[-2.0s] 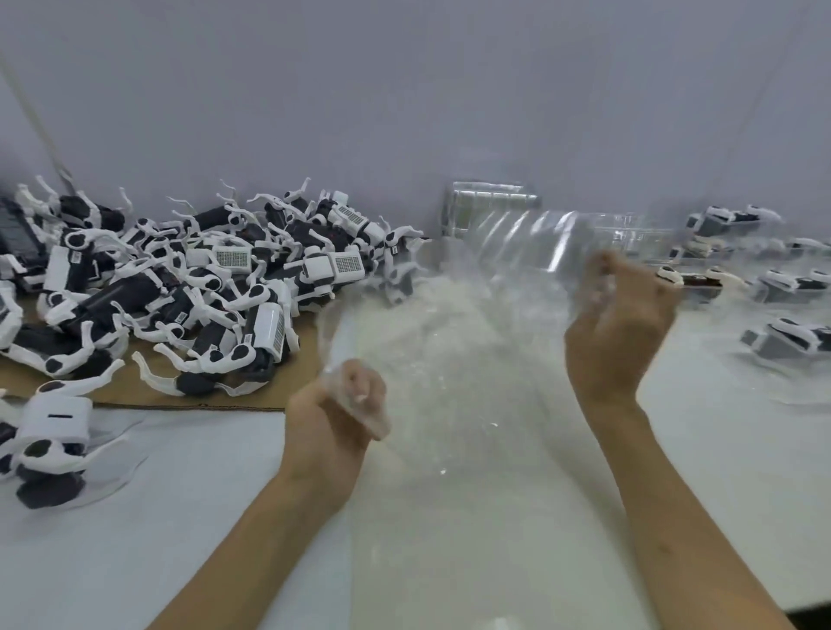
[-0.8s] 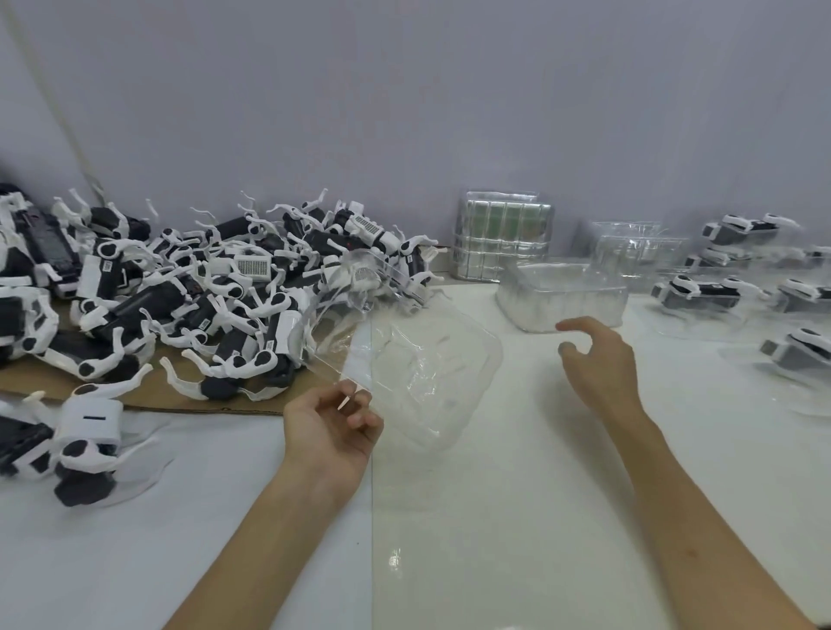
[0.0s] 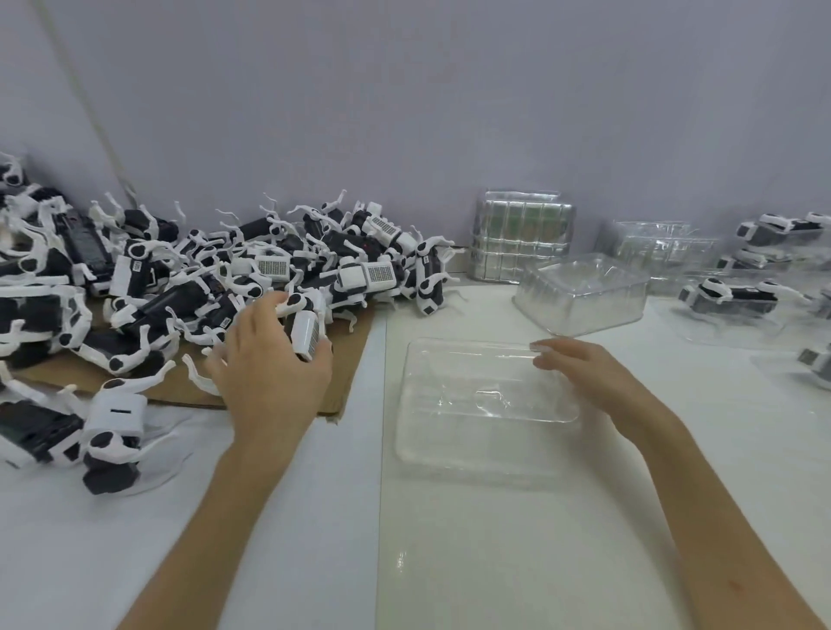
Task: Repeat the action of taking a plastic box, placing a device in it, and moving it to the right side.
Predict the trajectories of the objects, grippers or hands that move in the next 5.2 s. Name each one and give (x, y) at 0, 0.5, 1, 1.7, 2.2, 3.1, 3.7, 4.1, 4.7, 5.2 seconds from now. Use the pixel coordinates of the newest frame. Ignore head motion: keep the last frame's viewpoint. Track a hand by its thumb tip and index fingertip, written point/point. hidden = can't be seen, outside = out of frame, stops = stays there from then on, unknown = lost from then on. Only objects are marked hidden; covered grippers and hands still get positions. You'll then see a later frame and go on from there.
clear plastic tray: (487, 405) (488, 401) (488, 401) (488, 401) (488, 401) (488, 401) (488, 401) (488, 401) (441, 351) (429, 353)
black and white robot dog: (303, 330) (290, 323) (289, 332) (303, 234) (490, 302) (452, 359) (450, 364) (451, 367) (436, 340) (428, 344)
left hand: (323, 337)/(283, 299) (284, 325)/(267, 312) (312, 356)/(277, 322) (350, 258)/(273, 238) (467, 305)/(472, 317) (383, 379)/(409, 374) (389, 361)/(421, 358) (400, 373)/(406, 346) (393, 350)/(367, 319) (414, 363)/(348, 314)
right hand: (534, 357)/(524, 351) (568, 325)/(557, 318) (552, 334)/(537, 330) (527, 329)/(528, 297) (501, 329)/(514, 292) (496, 349)/(485, 345) (488, 357)/(483, 344) (494, 364)/(475, 342) (488, 344)/(498, 287) (483, 350)/(505, 295)

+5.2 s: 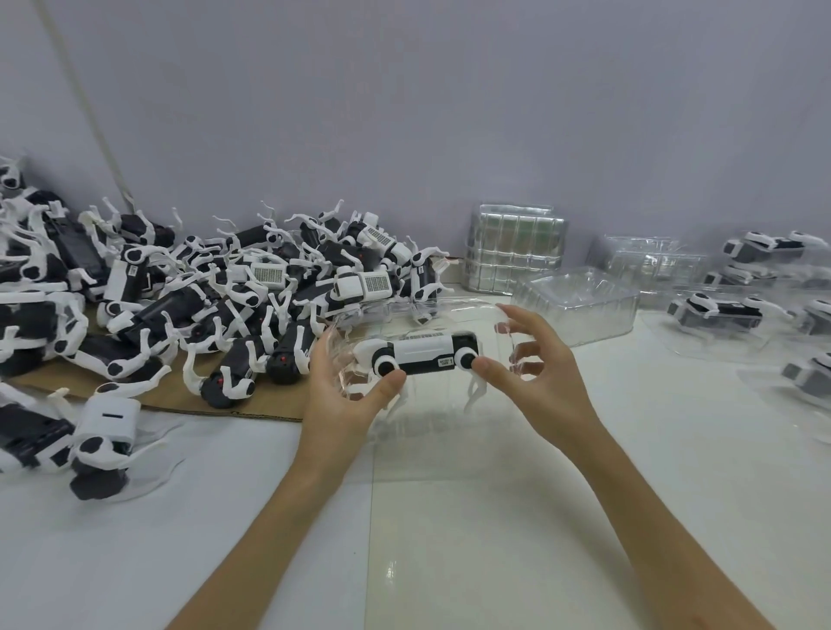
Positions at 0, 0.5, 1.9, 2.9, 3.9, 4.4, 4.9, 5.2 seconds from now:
clear plastic tray: (422, 361) (406, 364) (421, 375) (416, 375) (428, 358) (433, 381) (487, 395) (570, 390)
black and white robot dog: (422, 353) (405, 356) (426, 373) (426, 366) (416, 352) (431, 380) (489, 381) (571, 374)
left hand: (407, 372)/(343, 322) (389, 362)/(363, 350) (447, 400)/(387, 360) (442, 385)/(366, 358) (385, 363)/(386, 351) (365, 342)/(377, 344) (398, 387)/(403, 369) (402, 392)/(412, 384)
right hand: (475, 359)/(497, 306) (464, 373)/(484, 305) (439, 401)/(446, 392) (427, 391)/(440, 383) (504, 332)/(459, 354) (532, 321)/(516, 323) (405, 410)/(404, 353) (486, 390)/(489, 349)

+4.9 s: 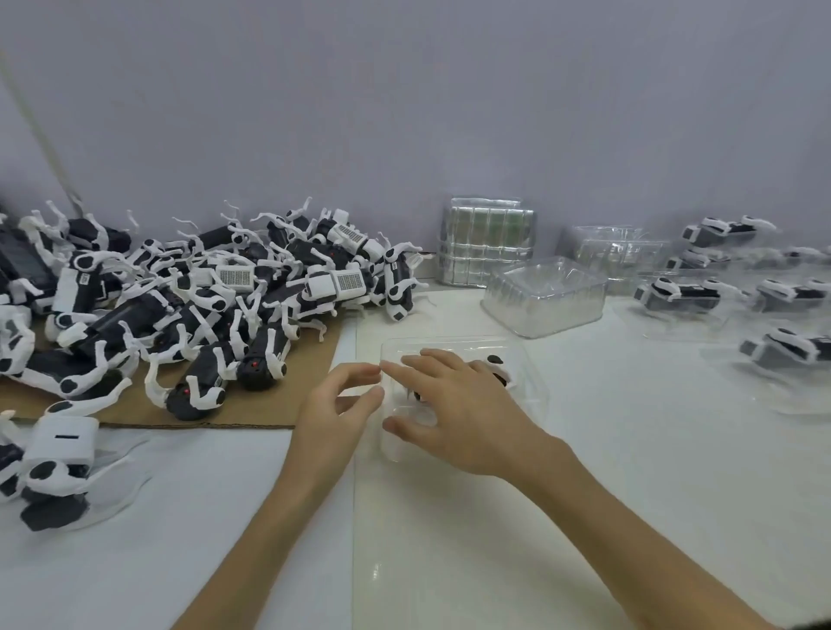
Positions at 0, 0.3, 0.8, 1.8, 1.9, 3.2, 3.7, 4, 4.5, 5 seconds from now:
clear plastic tray: (464, 390) (543, 379) (709, 366) (738, 369) stops
black and white robot dog: (465, 375) (542, 363) (707, 350) (736, 344) stops
stack of clear plastic trays: (544, 297) (544, 297) (544, 297) (544, 297) (532, 297) (410, 333) (395, 338) (384, 344) (368, 340) (392, 342)
left hand: (376, 386)/(380, 367) (380, 391)/(389, 382) (382, 396)/(391, 386) (396, 420)/(405, 410) (395, 418)/(404, 407) (399, 373)/(411, 362) (397, 383)/(416, 381) (402, 384)/(415, 380) (395, 394)/(405, 389) (406, 383)/(415, 393)
right hand: (384, 409)/(380, 352) (464, 384)/(465, 342) (640, 353)/(635, 334) (553, 329)/(551, 294) (544, 323)/(544, 285) (450, 337)/(439, 321) (445, 341)/(436, 309) (412, 373)/(431, 306) (388, 411)/(417, 307) (428, 384)/(430, 312)

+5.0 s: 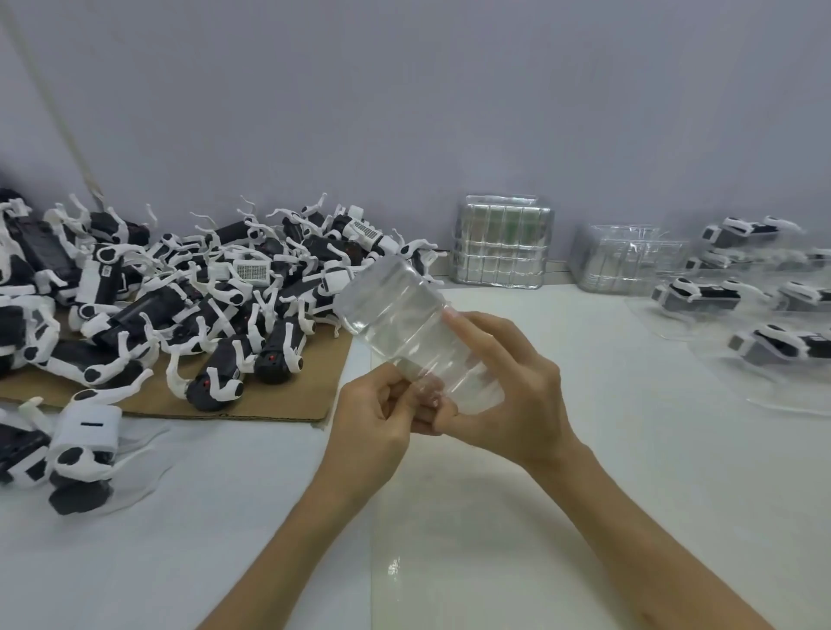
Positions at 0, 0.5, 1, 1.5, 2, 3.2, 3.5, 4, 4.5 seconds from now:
stack of clear plastic trays: (418, 335) (439, 326) (440, 321) (460, 306) (465, 296) (750, 364) (673, 349) (562, 343) (547, 294)
clear plastic tray: hidden hidden hidden (433, 347) (440, 349) (384, 362) (396, 365) (399, 371) (402, 372)
clear plastic tray: hidden hidden hidden hidden hidden (389, 357) (403, 350) (404, 356) (408, 358)
left hand: (426, 378)/(434, 388) (428, 375)/(438, 387) (439, 373)/(452, 383) (443, 375)/(457, 387) (461, 388)/(472, 404) (339, 364)/(348, 364) (342, 362)/(343, 369) (335, 370)/(356, 352) (339, 369)/(359, 354)
right hand: (448, 380)/(451, 307) (464, 363)/(474, 296) (476, 340)/(494, 282) (508, 324)/(522, 273) (514, 319)/(535, 267) (622, 334)/(635, 300) (579, 354)/(571, 303) (558, 321)/(549, 330) (541, 368)/(544, 337)

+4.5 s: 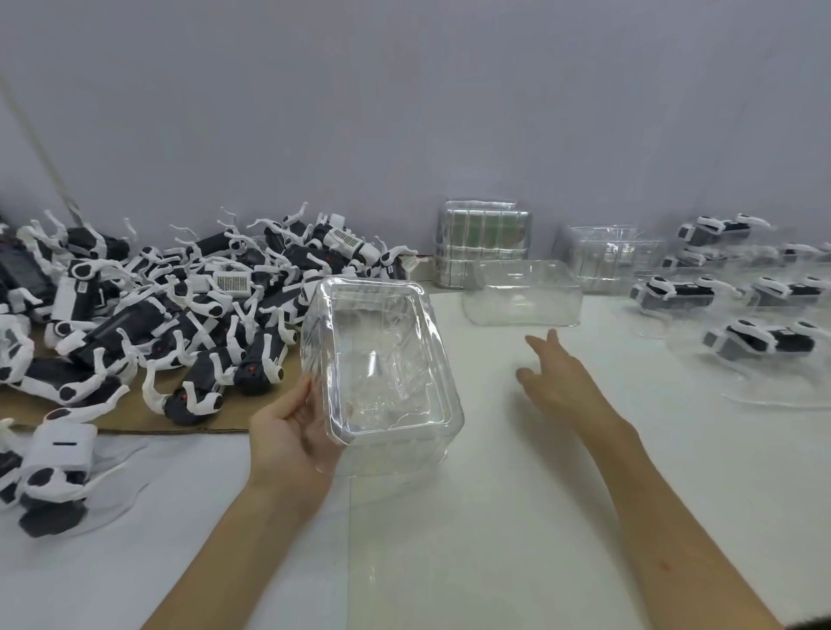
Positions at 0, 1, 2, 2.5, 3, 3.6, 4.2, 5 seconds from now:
clear plastic tray: (379, 379) (374, 359) (421, 352) (407, 355) (467, 304) (424, 412) stops
clear plastic tray: (383, 366) (378, 346) (548, 249) (523, 275) stops
black and white robot dog: (317, 292) (317, 292) (317, 292) (317, 292) (317, 292) (329, 290) (327, 277) (426, 308)
left hand: (317, 378)/(335, 363) (388, 395)/(387, 397) (390, 396)/(395, 403) (373, 396)/(378, 402) (332, 377)/(335, 365) (324, 310)/(311, 262) (322, 297)/(305, 257) (368, 280)/(389, 310)
right hand: (520, 370)/(523, 339) (394, 406)/(409, 370) (542, 291)/(549, 271) (532, 274)/(536, 244) (497, 319)/(491, 293) (454, 358)/(450, 349) (467, 360)/(455, 345) (466, 322)/(458, 281)

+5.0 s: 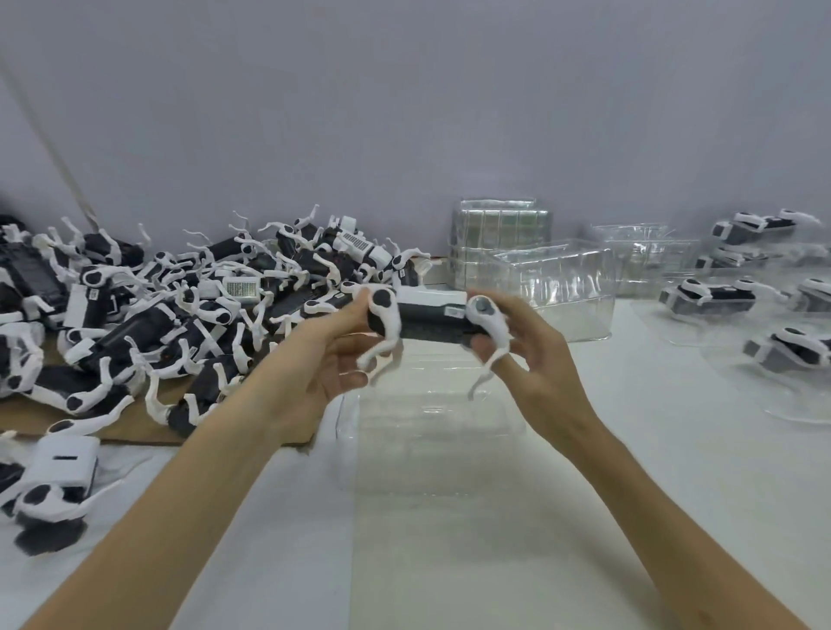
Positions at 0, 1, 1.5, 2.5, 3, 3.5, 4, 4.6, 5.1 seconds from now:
clear plastic tray: (431, 422) (431, 422) (410, 374) (398, 372) (368, 368) (405, 374) (406, 384) (515, 387) (697, 378)
black and white robot dog: (435, 318) (415, 391) (408, 371) (392, 366) (377, 367) (411, 373) (403, 386) (511, 371) (704, 352)
left hand: (372, 289)/(395, 321) (384, 398)/(364, 366) (373, 383)/(344, 338) (381, 393)/(338, 343) (391, 391)/(329, 355) (429, 410)/(353, 363) (345, 361)/(303, 345) (352, 386)/(361, 364) (367, 392)/(376, 373)
right hand: (478, 334)/(470, 288) (456, 398)/(442, 362) (463, 358)/(462, 326) (454, 360)/(461, 319) (393, 411)/(409, 380) (414, 399)/(428, 386) (427, 382)/(422, 382) (435, 381)/(446, 352) (641, 354)/(628, 328)

